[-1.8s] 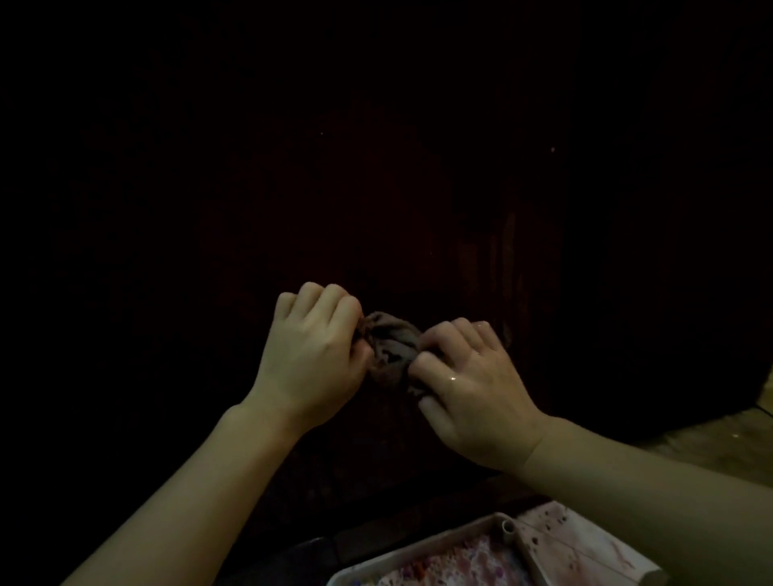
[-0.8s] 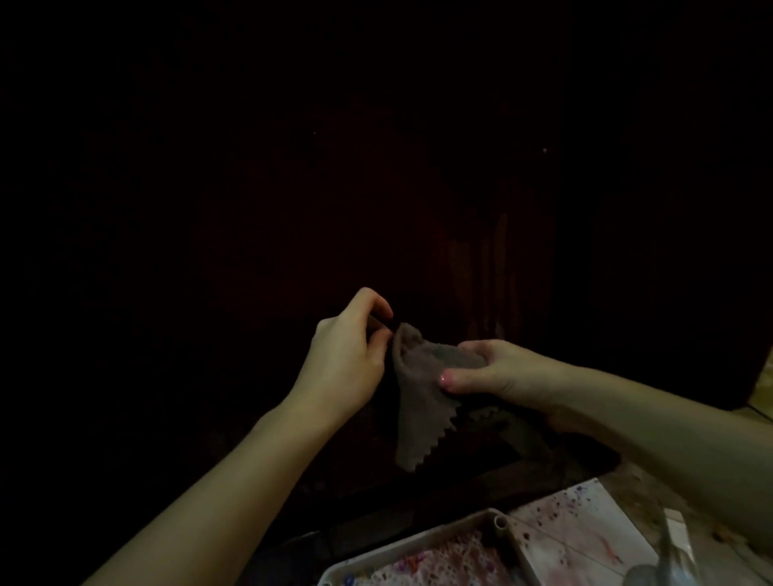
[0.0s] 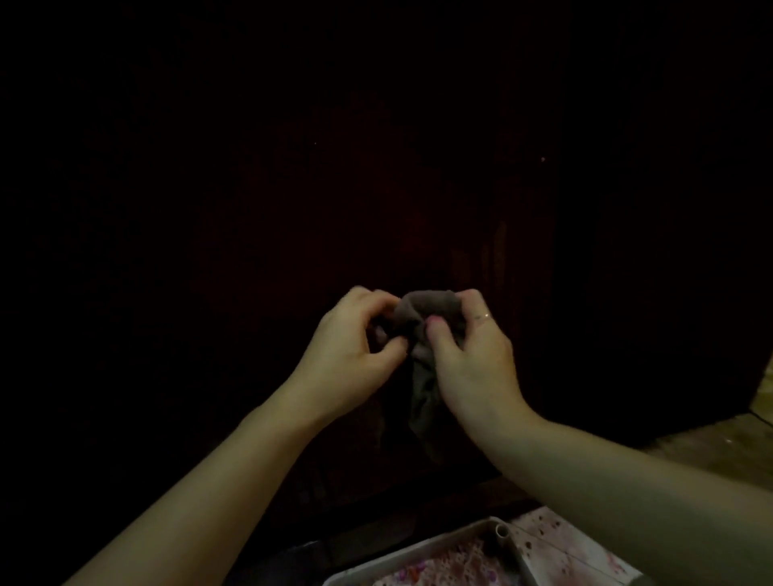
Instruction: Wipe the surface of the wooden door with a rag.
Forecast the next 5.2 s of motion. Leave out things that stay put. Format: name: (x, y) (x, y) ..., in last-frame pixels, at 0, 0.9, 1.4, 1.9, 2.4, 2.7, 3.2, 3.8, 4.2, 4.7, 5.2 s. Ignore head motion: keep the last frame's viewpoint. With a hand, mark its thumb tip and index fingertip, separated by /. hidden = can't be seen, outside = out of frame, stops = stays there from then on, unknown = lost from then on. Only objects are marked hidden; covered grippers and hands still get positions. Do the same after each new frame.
gray-brown rag with zigzag edges: (422, 338) (427, 263) (486, 251) (520, 251) (528, 274) (479, 257) (497, 326) (515, 290) (515, 313) (461, 330) (398, 349)
left hand: (404, 336)/(416, 313) (323, 297)/(305, 224) (341, 302)/(316, 226) (356, 327)/(358, 258) (346, 334)/(348, 274) (343, 341)/(339, 282) (335, 351)/(334, 289) (315, 367)/(314, 302) (278, 385)/(273, 319) (254, 409)/(249, 346) (251, 417)/(250, 354)
right hand: (429, 311)/(423, 302) (390, 320)/(406, 273) (436, 296)/(471, 251) (466, 289)/(513, 250) (475, 304)/(524, 275) (482, 273)/(487, 249) (518, 326)/(522, 320) (527, 303)/(536, 297) (529, 328)/(538, 320) (473, 338)/(484, 327) (413, 349)/(420, 332)

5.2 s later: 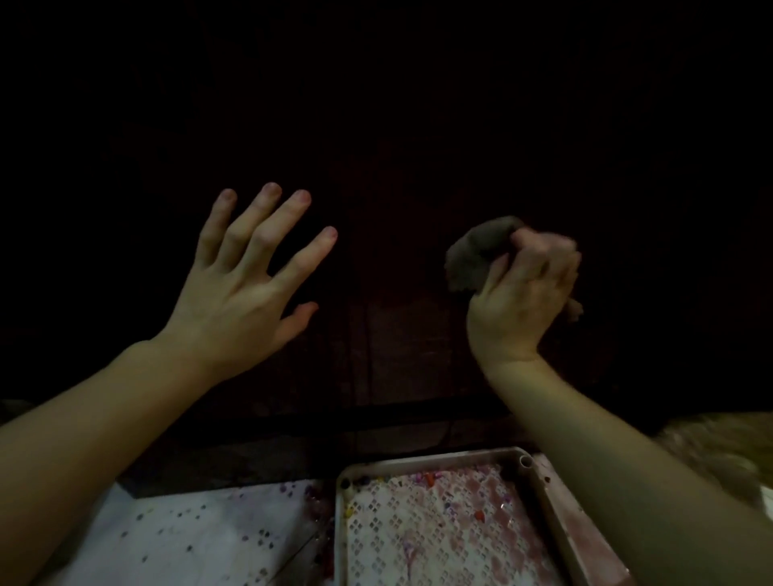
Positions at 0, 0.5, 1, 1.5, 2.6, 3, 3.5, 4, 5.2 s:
gray-brown rag with zigzag edges: (486, 251) (437, 300) (399, 306) (367, 291) (277, 318) (215, 313) (214, 330) (214, 352) (267, 376)
left hand: (307, 293)/(323, 217) (296, 311)/(304, 230) (233, 345)/(241, 253) (170, 370)/(187, 266) (78, 370)/(129, 313) (59, 388)/(115, 325) (31, 393)/(79, 321) (42, 401)/(96, 337) (153, 362)/(201, 325)
right hand: (503, 254)/(518, 236) (403, 299)/(403, 290) (350, 323)/(341, 315) (318, 330)/(310, 334) (230, 378)/(219, 373) (153, 380)/(150, 372) (215, 372)/(186, 347) (223, 396)/(198, 377) (279, 422)/(250, 407)

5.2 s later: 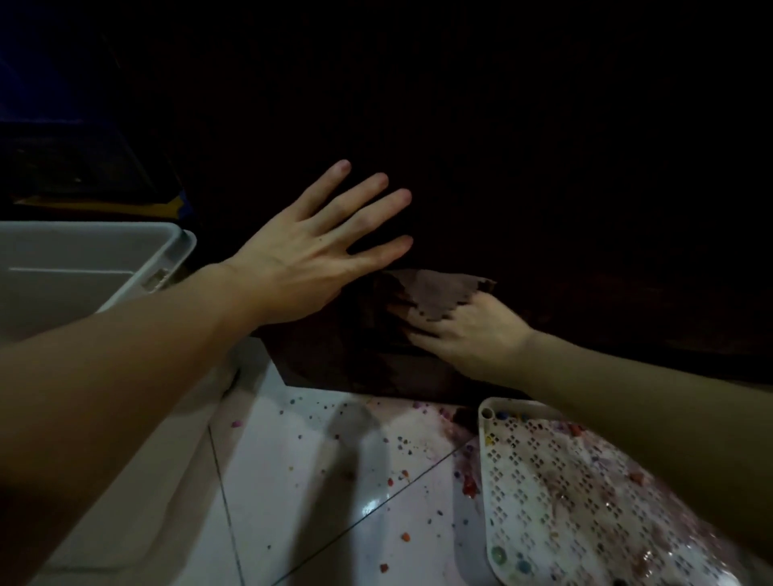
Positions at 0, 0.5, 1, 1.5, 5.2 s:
gray-brown rag with zigzag edges: (435, 292) (436, 295) (487, 281) (569, 299) hidden
left hand: (346, 257)/(402, 223) (369, 262)/(430, 224) (391, 277)/(459, 236) (433, 282)/(503, 244) unknown
right hand: (444, 340)/(414, 321) (444, 344)/(413, 325) (487, 333)/(459, 318) (601, 351)/(561, 332) unknown

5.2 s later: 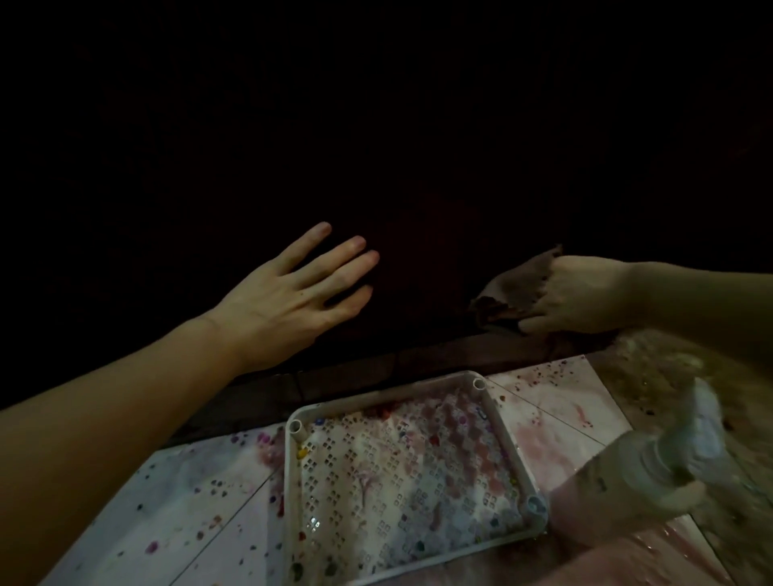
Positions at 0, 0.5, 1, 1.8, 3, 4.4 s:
gray-brown rag with zigzag edges: hidden hidden (578, 243) (593, 289) (594, 293) (504, 304)

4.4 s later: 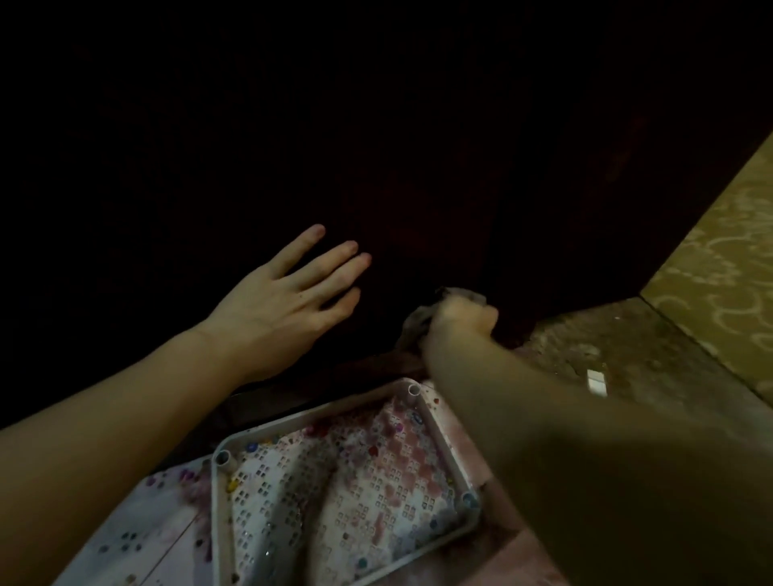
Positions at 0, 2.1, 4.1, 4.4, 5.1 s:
gray-brown rag with zigzag edges: (432, 312) (445, 344) hidden (328, 376) (311, 362)
left hand: (311, 324)/(352, 281) (325, 311)/(356, 277) unknown
right hand: (469, 298)/(465, 298) (418, 343)/(423, 351) unknown

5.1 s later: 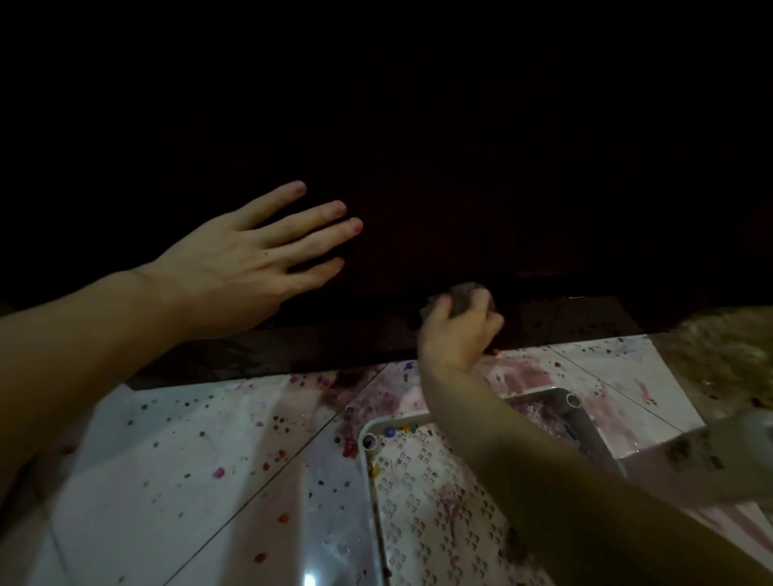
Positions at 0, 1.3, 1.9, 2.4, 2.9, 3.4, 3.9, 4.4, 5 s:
gray-brown rag with zigzag edges: (459, 301) (424, 322) (403, 327) (373, 307) (340, 315) (307, 332) (276, 367) (204, 374) (185, 344)
left hand: (277, 282)/(335, 242) (149, 315)/(199, 261) (152, 314)/(193, 263) (122, 321)/(167, 271) (39, 327)/(90, 276) (17, 331)/(75, 285) (43, 336)/(82, 289) (48, 346)/(86, 297) outside/(7, 293)
right hand: (447, 294)/(456, 294) (414, 314)/(432, 315) (393, 319)/(406, 323) (362, 299)/(372, 304) (327, 305)/(346, 304) (289, 333)/(304, 330) (265, 358)/(278, 353) (190, 383)/(197, 371) (186, 336)/(195, 332)

